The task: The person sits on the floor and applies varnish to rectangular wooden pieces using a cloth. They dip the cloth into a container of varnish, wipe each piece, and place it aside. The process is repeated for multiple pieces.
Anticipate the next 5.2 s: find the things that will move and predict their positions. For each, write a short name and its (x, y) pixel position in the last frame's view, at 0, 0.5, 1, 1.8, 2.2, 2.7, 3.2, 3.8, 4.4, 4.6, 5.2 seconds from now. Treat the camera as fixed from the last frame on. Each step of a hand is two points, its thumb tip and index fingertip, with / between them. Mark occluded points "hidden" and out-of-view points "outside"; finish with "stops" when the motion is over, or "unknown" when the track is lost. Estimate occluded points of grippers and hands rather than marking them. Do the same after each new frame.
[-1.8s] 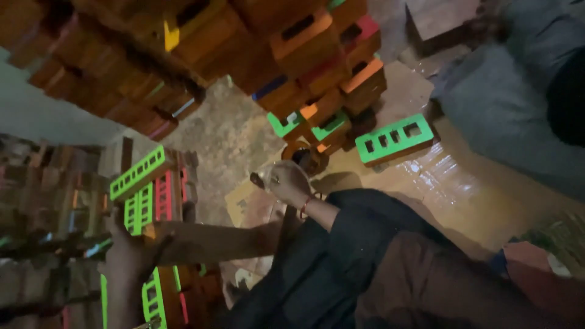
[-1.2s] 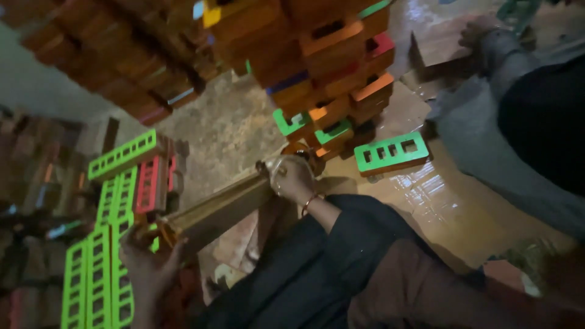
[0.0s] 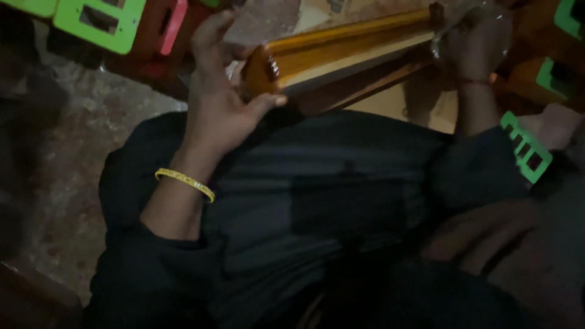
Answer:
long wooden box with red slotted face: (343, 57) (343, 56) (336, 66) (347, 59) (332, 57) (335, 56) (329, 62) (335, 52) (341, 52) stops
varnish-soaked cloth: (437, 15) (288, 67) (440, 27) (436, 17) (347, 42) (425, 25) (437, 13) (457, 48) (456, 50) (462, 51) (448, 41)
left hand: (281, 99)/(229, 25) (267, 115)/(221, 40) (277, 108)/(227, 40) (285, 105)/(228, 21) (283, 101)/(231, 21) (268, 97)/(228, 16) (252, 109)/(236, 33) (267, 96)/(262, 44) outside outside (419, 254)/(436, 245)
right hand: (454, 17)/(463, 13) (302, 121)/(298, 105) (451, 42)/(451, 43) (457, 21)/(460, 20) (360, 83)/(359, 82) (437, 39)/(439, 41) (455, 27)/(456, 22) (463, 67)/(458, 69) (455, 63)/(458, 61) (463, 60)/(463, 56) (450, 54)/(448, 49)

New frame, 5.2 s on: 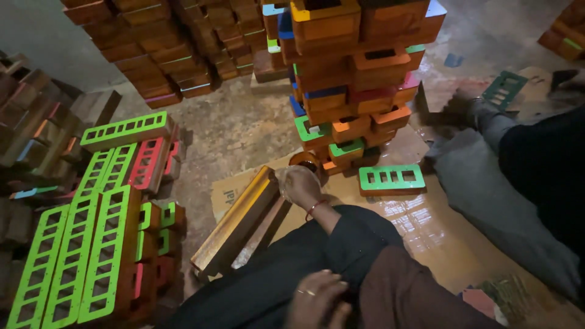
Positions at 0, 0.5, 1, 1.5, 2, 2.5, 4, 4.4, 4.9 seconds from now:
varnish-soaked cloth: (275, 176) (272, 180) (275, 183) (272, 187) (267, 185) (264, 189) stops
left hand: (345, 302)/(341, 284) (269, 249)/(255, 240) (275, 259)/(263, 249) (255, 255)/(247, 261) (269, 257)/(251, 257) (261, 262)/(254, 259) (247, 263)/(247, 253) (254, 258)/(247, 258) (249, 261)/(248, 253)
right hand: (282, 179)/(281, 178) (275, 183)/(276, 183) (279, 190)/(280, 192) (277, 192)/(275, 188) (271, 193)/(273, 190) (272, 196)/(274, 193) (271, 196)/(266, 192) stops

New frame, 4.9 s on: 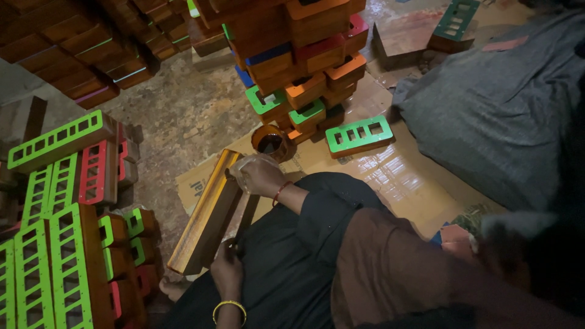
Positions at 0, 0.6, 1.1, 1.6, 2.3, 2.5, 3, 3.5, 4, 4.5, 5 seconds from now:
long wooden box with red slotted face: (206, 214) (206, 214) (206, 214) (206, 214) (212, 211) (211, 212) (210, 211) (180, 189) (215, 190) (201, 203) (209, 192)
varnish-soaked cloth: (229, 173) (231, 173) (229, 173) (227, 174) (229, 166) (229, 159) (221, 145) (246, 125) (176, 210) (149, 213) (152, 203)
left hand: (234, 247)/(231, 240) (236, 246)/(234, 240) (239, 247)/(230, 246) (241, 251)/(232, 246) (228, 227)/(198, 213) (234, 212)/(197, 187) (229, 183)/(203, 153) (192, 204)/(155, 199) (218, 214)/(160, 217) (209, 217)/(145, 226) (207, 220)/(146, 224)
right hand: (240, 178)/(234, 178) (236, 177)/(235, 175) (236, 179)/(235, 180) (238, 179)/(235, 179) (234, 176)/(234, 172) (237, 173)/(231, 161) (240, 162)/(239, 156) (264, 144)/(264, 139) (215, 209)/(205, 201) (199, 210)/(179, 208) (191, 208)/(185, 205)

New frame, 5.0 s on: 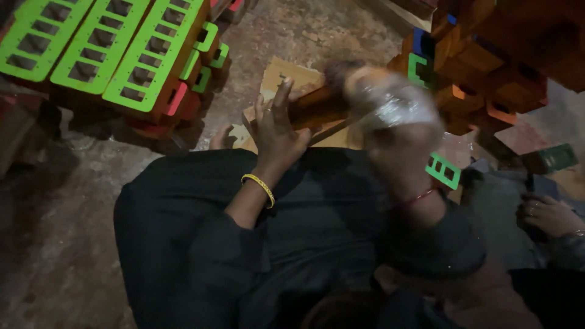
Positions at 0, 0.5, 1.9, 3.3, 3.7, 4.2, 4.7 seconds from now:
long wooden box with red slotted face: (320, 105) (313, 95) outside outside stops
long wooden box with red slotted face: outside outside outside outside outside (312, 10) (324, 96)
varnish-soaked cloth: (344, 75) (362, 96) (331, 109) (322, 120) (314, 127) (337, 104) (371, 103)
left hand: (304, 124)/(286, 80) (287, 120)/(285, 80) outside (223, 23)/outside (266, 43)/(263, 15) (282, 56)/(293, 38) (268, 136)/(260, 102)
right hand: (368, 110)/(367, 103) (375, 98)/(374, 95) (345, 118)/(346, 119) (336, 135)/(334, 125) (328, 141)/(327, 133) (347, 114)/(348, 112) (373, 105)/(375, 105)

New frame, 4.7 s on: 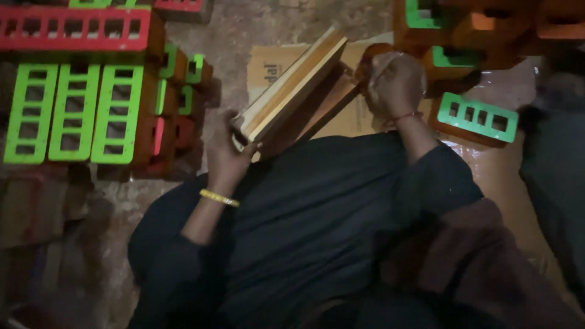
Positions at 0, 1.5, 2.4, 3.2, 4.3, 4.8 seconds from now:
varnish-soaked cloth: (373, 62) (391, 57) (399, 61) (375, 55) (378, 58) (380, 63)
left hand: (257, 143)/(235, 111) (248, 119)/(239, 107) (331, 183)/(313, 158) (333, 149)/(317, 159) (346, 152)/(339, 158) (331, 159)/(323, 155)
right hand: (375, 65)/(378, 63) (396, 54)/(405, 50) (405, 48)/(406, 42) (378, 41)/(385, 41) (378, 51)/(382, 51) (382, 58)/(388, 58)

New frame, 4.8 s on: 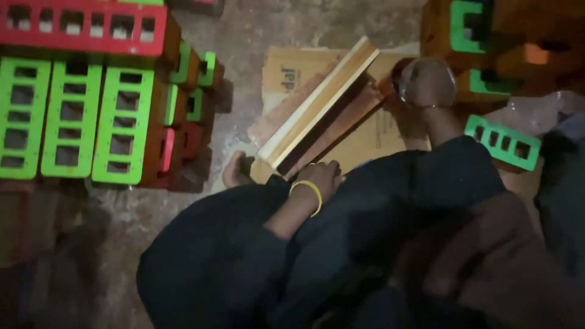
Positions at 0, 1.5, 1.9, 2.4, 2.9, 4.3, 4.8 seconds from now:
varnish-soaked cloth: (402, 79) (404, 83) (421, 83) (446, 74) (437, 85) (407, 81) (403, 77)
left hand: (344, 176)/(335, 170) (317, 193)/(310, 187) (329, 197)/(317, 182) (321, 181)/(325, 174) (294, 141)/(280, 126) outside unknown
right hand: (405, 75)/(411, 74) (412, 83)/(421, 85) (431, 78)/(437, 79) (463, 92)/(460, 77) (449, 73)/(457, 66) (412, 76)/(417, 71) (407, 74)/(413, 68)

